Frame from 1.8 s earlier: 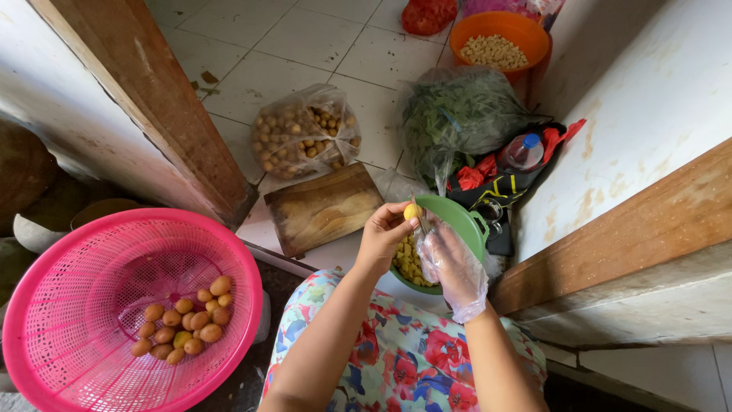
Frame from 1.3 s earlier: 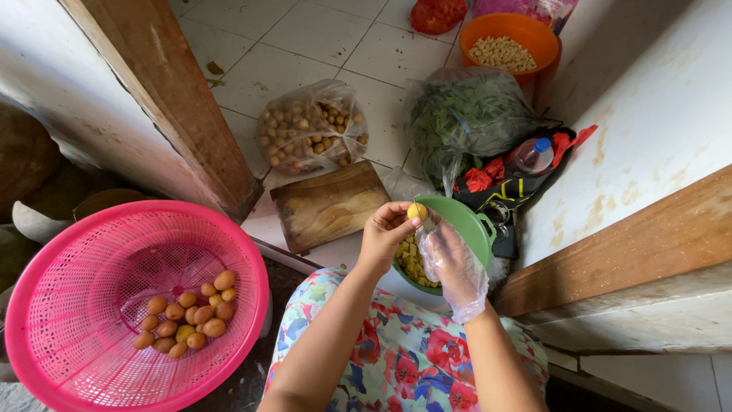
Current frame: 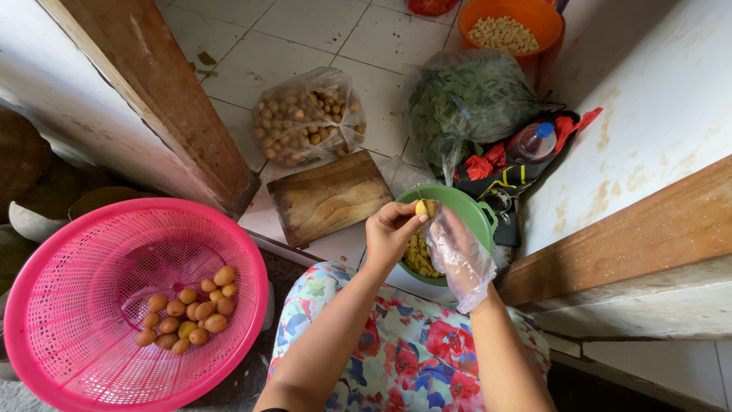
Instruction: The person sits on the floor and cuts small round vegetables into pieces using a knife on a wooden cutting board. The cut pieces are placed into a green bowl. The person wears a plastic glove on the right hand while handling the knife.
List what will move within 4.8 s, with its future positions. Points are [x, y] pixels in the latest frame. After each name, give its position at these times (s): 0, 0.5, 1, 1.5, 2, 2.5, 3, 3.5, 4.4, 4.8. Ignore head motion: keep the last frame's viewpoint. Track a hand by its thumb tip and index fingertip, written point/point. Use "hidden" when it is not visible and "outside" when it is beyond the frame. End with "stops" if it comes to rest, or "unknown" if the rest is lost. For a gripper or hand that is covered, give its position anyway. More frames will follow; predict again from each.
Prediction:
small kitchen knife: [427, 213] [430, 215] [433, 208] [435, 225] [429, 217] [433, 216] [439, 216] [442, 216] [426, 211] [435, 217]
right hand: [434, 228]/[431, 203] [440, 226]/[432, 208] [447, 222]/[437, 230] [446, 225]/[438, 206] [436, 228]/[430, 206] [441, 227]/[434, 211] [451, 227]/[450, 218] [452, 223]/[443, 211] [437, 229]/[437, 208] [441, 227]/[440, 214]

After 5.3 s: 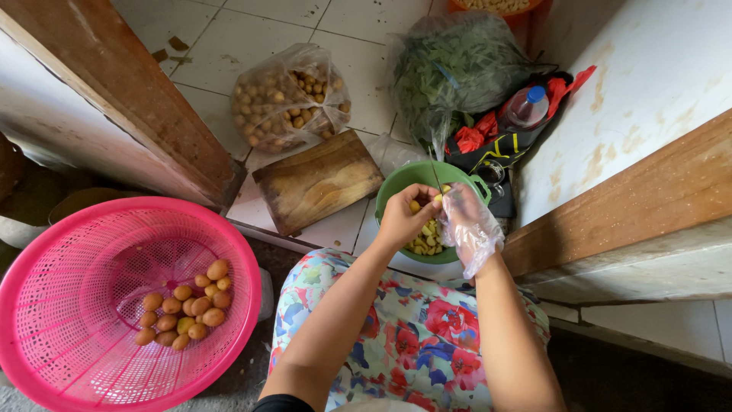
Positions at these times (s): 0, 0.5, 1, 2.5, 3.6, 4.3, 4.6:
small kitchen knife: [440, 192] [445, 208] [427, 204] [437, 205] [429, 196] [450, 215] [445, 207]
small yellow potato: [437, 197] [416, 192] [415, 192] [412, 187] [424, 191] [416, 194] hidden
left hand: [438, 204]/[436, 198] [421, 199]/[416, 181] [417, 194]/[415, 181] [412, 190]/[411, 178] [423, 193]/[421, 189] [426, 200]/[419, 178] [395, 190]/[387, 173]
right hand: [445, 197]/[444, 187] [454, 208]/[451, 197] [439, 209]/[431, 191] [444, 205]/[441, 192] [433, 204]/[432, 185] [456, 206]/[452, 204] [456, 206]/[453, 197]

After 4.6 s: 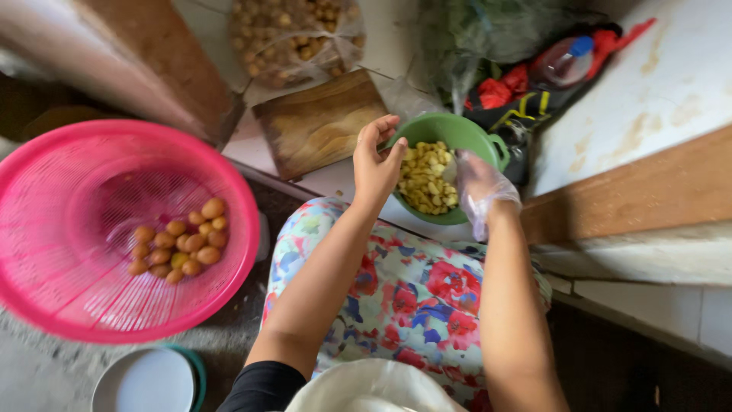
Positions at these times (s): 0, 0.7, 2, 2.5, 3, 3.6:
small kitchen knife: [452, 166] [398, 157] [394, 146] [420, 128] [402, 160] [398, 143]
small yellow potato: hidden hidden [235, 161] [410, 119] [388, 143] [384, 130]
left hand: [404, 141]/[397, 121] [217, 237]/[211, 232] [234, 177]/[224, 152] [406, 122]/[405, 101] [393, 137]/[398, 131] [376, 130]/[376, 115]
right hand: [464, 166]/[462, 156] [416, 175]/[412, 156] [412, 168]/[405, 147] [430, 153]/[427, 122] [421, 168]/[415, 147] [415, 163]/[407, 141]

